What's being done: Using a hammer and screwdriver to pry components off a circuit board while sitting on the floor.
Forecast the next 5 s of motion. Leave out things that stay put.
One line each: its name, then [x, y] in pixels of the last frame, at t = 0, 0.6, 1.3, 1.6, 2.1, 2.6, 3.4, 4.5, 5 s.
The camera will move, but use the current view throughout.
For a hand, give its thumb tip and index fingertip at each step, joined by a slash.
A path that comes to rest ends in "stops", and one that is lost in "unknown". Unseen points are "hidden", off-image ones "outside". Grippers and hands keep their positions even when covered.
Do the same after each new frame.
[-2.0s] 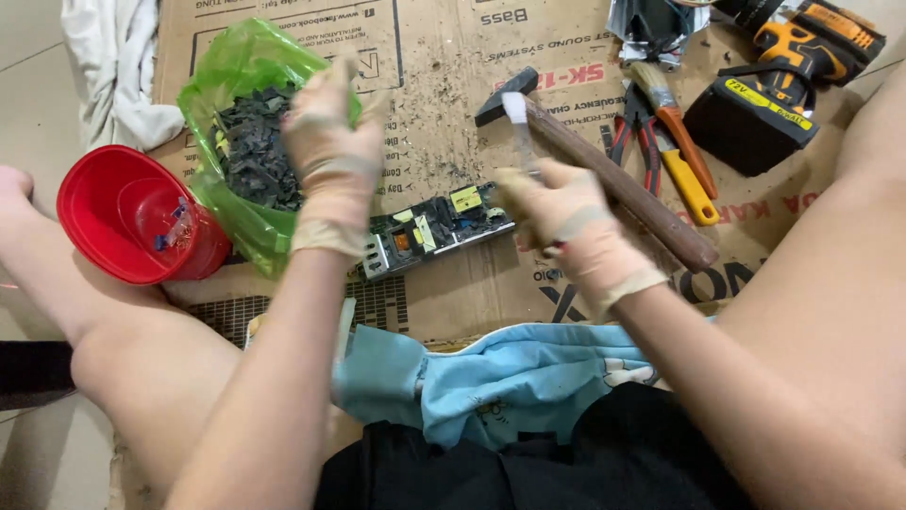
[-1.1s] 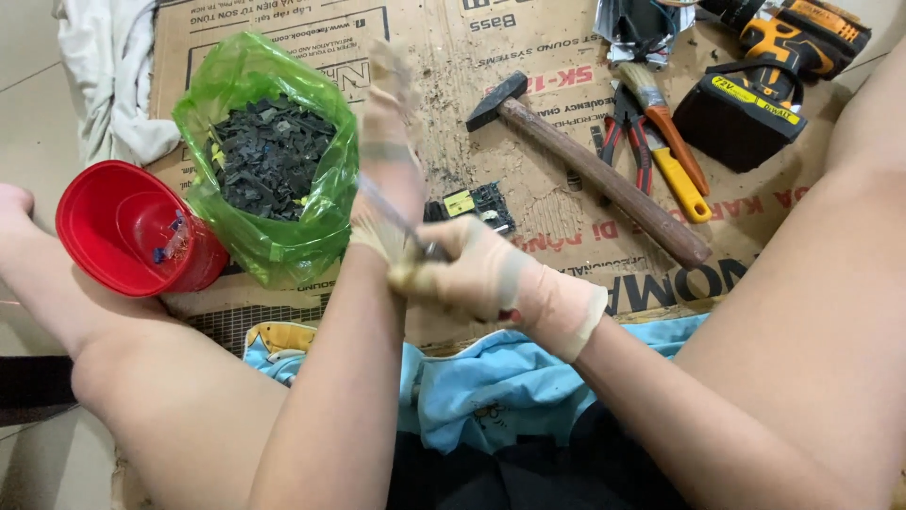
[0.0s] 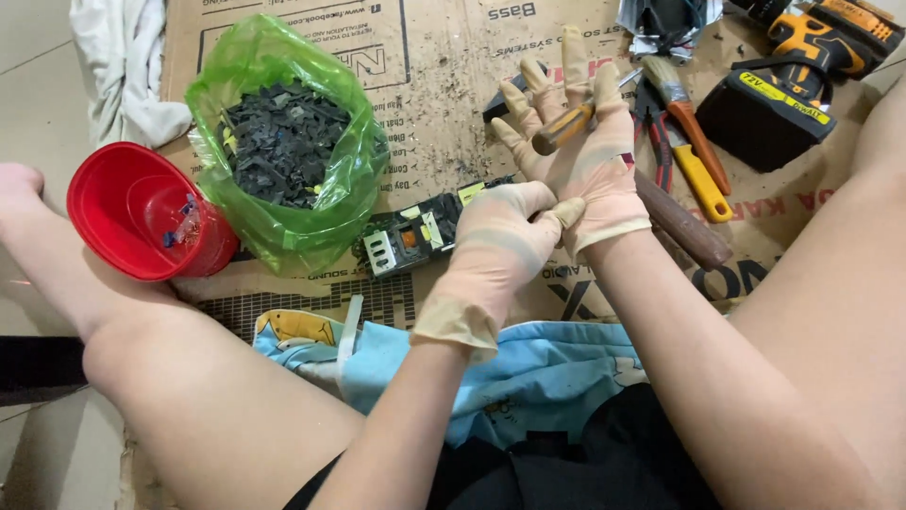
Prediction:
flathead screwdriver: [583, 113] [641, 128] [547, 227] [526, 233] [543, 225] [563, 249] [559, 258] [547, 215] [546, 220]
circuit board with yellow components: [433, 228] [433, 228] [411, 236] [417, 243] [421, 246] [423, 250] [418, 249] [443, 257] [450, 252]
left hand: [569, 211]/[556, 228] [583, 262]/[572, 274] [480, 263]/[444, 187] [492, 261]/[459, 191] [504, 262]/[475, 204] [501, 260]/[474, 203] [505, 257]/[466, 197] [531, 254]/[472, 192] [535, 258]/[490, 193]
right hand: [612, 67]/[570, 37] [643, 88]/[593, 90] [557, 222]/[562, 256] [528, 245]/[533, 259] [578, 247]/[590, 253] [559, 251]/[571, 250] [549, 263]/[575, 269] [544, 207]/[561, 248] [550, 207]/[555, 242]

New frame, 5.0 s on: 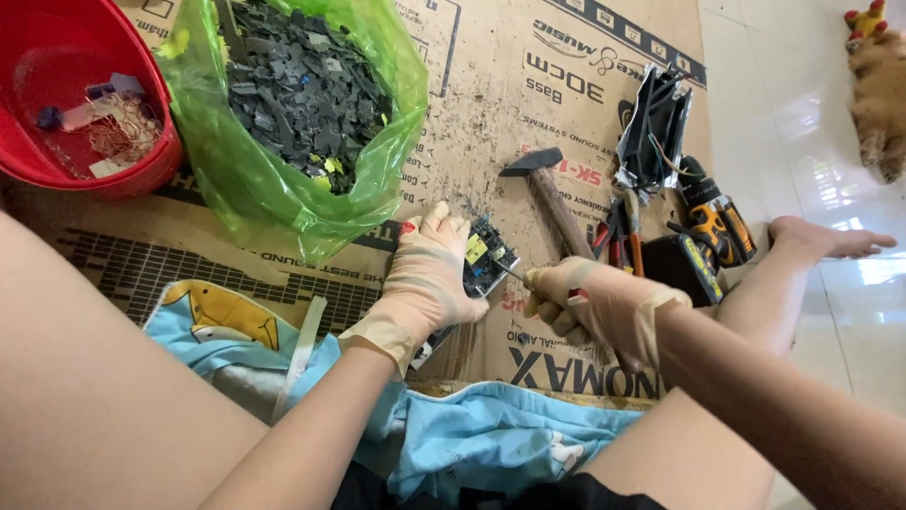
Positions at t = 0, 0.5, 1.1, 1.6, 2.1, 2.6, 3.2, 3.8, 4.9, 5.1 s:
flathead screwdriver: [529, 285] [518, 292] [507, 293] [500, 298] [528, 293] [540, 263] [540, 256] [547, 280] [552, 275] [539, 277]
circuit board with yellow components: [447, 283] [451, 289] [452, 292] [459, 286] [459, 285] [457, 281] [460, 282] [463, 281] stops
right hand: [535, 274]/[533, 308] [540, 320]/[541, 313] [503, 282]/[486, 305] [498, 295]/[496, 322] [528, 289]/[530, 302] [542, 269]/[541, 278] [538, 257]/[540, 264] [552, 289]/[570, 281] [560, 277]/[566, 305] [546, 280]/[552, 306]

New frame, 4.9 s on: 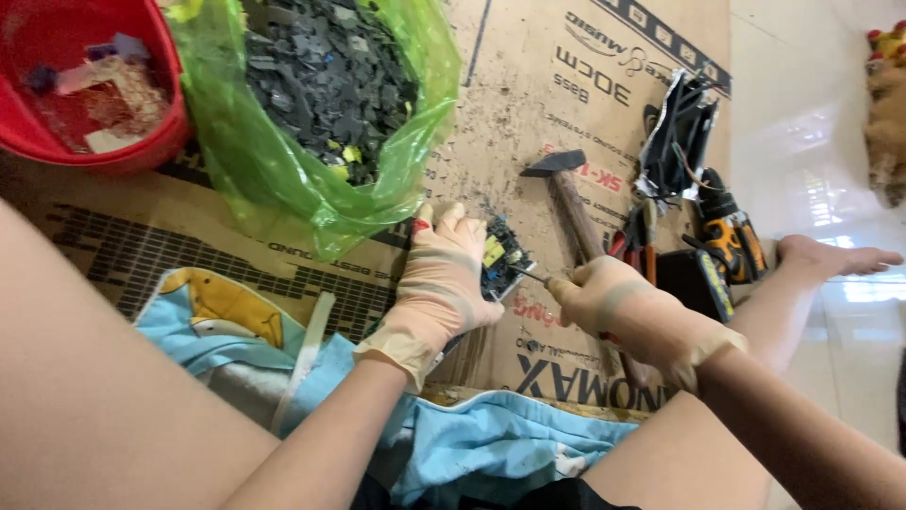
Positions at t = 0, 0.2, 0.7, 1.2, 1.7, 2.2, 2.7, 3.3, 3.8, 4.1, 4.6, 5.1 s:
flathead screwdriver: [558, 283] [546, 285] [543, 292] [532, 309] [522, 322] [560, 281] [553, 252] [542, 282] [556, 267] [549, 278] [548, 278] [536, 288]
circuit board with yellow components: [466, 283] [465, 286] [461, 291] [452, 292] [452, 287] [447, 293] [451, 288] [450, 287] [447, 288] [448, 287] [451, 289] [457, 286]
left hand: [504, 308]/[477, 224] [503, 312]/[477, 229] [501, 318]/[471, 233] [499, 321]/[463, 232] [500, 318]/[465, 224] [495, 319]/[460, 233] [493, 315]/[461, 228] [485, 313]/[457, 230] [491, 319]/[459, 226] [492, 316]/[457, 224] [482, 311]/[461, 226] [498, 316]/[466, 227]
right hand: [567, 287]/[569, 315] [555, 290]/[555, 315] [545, 296]/[551, 313] [528, 321]/[540, 333] [513, 340]/[534, 350] [577, 286]/[579, 311] [560, 256]/[570, 271] [543, 298]/[553, 306] [561, 286]/[571, 296] [560, 291]/[566, 308] [561, 290]/[576, 315] [531, 305]/[552, 333]

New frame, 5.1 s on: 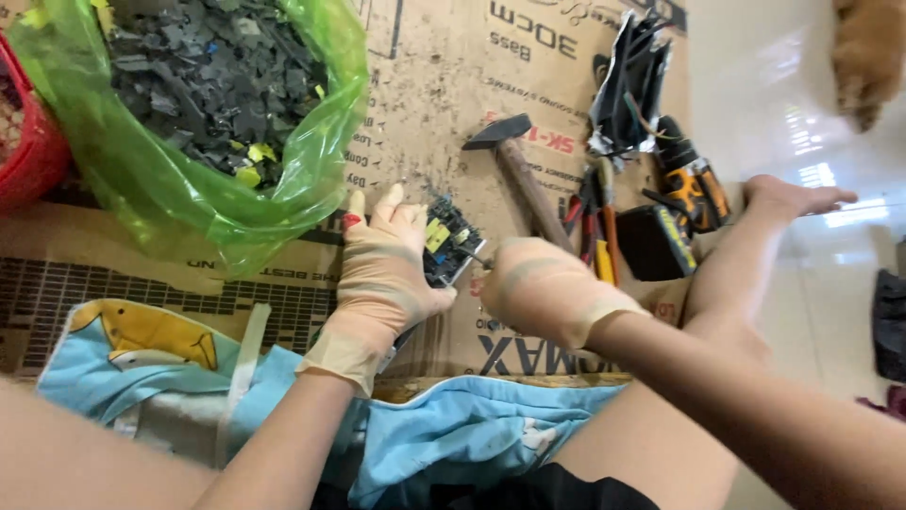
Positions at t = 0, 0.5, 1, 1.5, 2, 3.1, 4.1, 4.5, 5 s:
flathead screwdriver: [490, 265] [508, 262] [498, 269] [489, 277] [476, 294] [491, 281] [501, 271] [494, 279] [479, 282]
right hand: [484, 283]/[513, 309] [518, 265]/[522, 303] [502, 300]/[509, 301] [478, 285]/[494, 305] [473, 314]/[489, 321] [485, 280]/[496, 305] [484, 276]/[516, 296] [477, 276]/[498, 303] [470, 290]/[493, 301]

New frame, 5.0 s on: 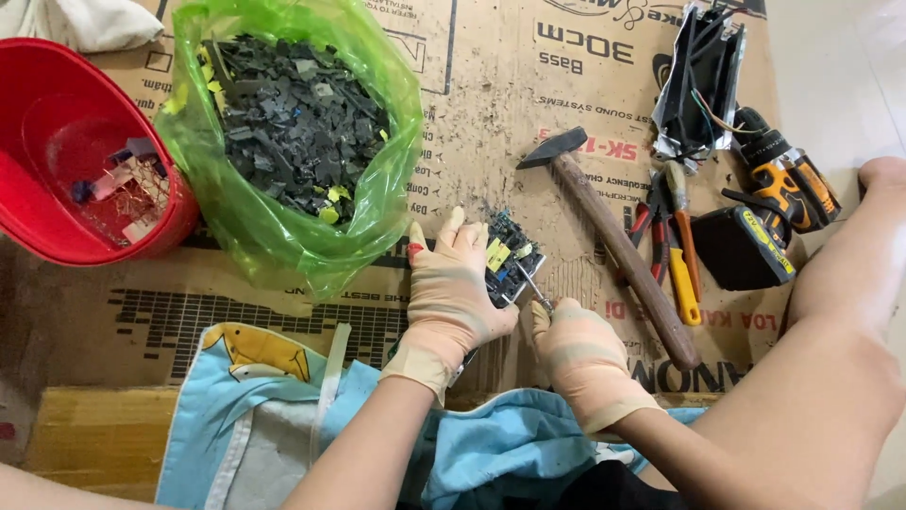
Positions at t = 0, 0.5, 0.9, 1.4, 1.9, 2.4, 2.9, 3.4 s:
flathead screwdriver: [546, 305] [540, 298] [534, 302] [536, 304] [563, 270] [560, 286] [558, 299] [552, 311]
left hand: [515, 310]/[482, 229] [513, 302]/[480, 219] [523, 303]/[484, 222] [518, 306]/[483, 227] [518, 300]/[477, 221] [524, 298]/[489, 231] [534, 299]/[493, 233] [536, 299]/[495, 229]
right hand: [537, 313]/[562, 323] [534, 310]/[553, 322] [527, 301]/[544, 324] [533, 307]/[548, 331] [565, 289]/[575, 300] [539, 323]/[547, 300] [545, 296]/[569, 320] [541, 303]/[553, 332]

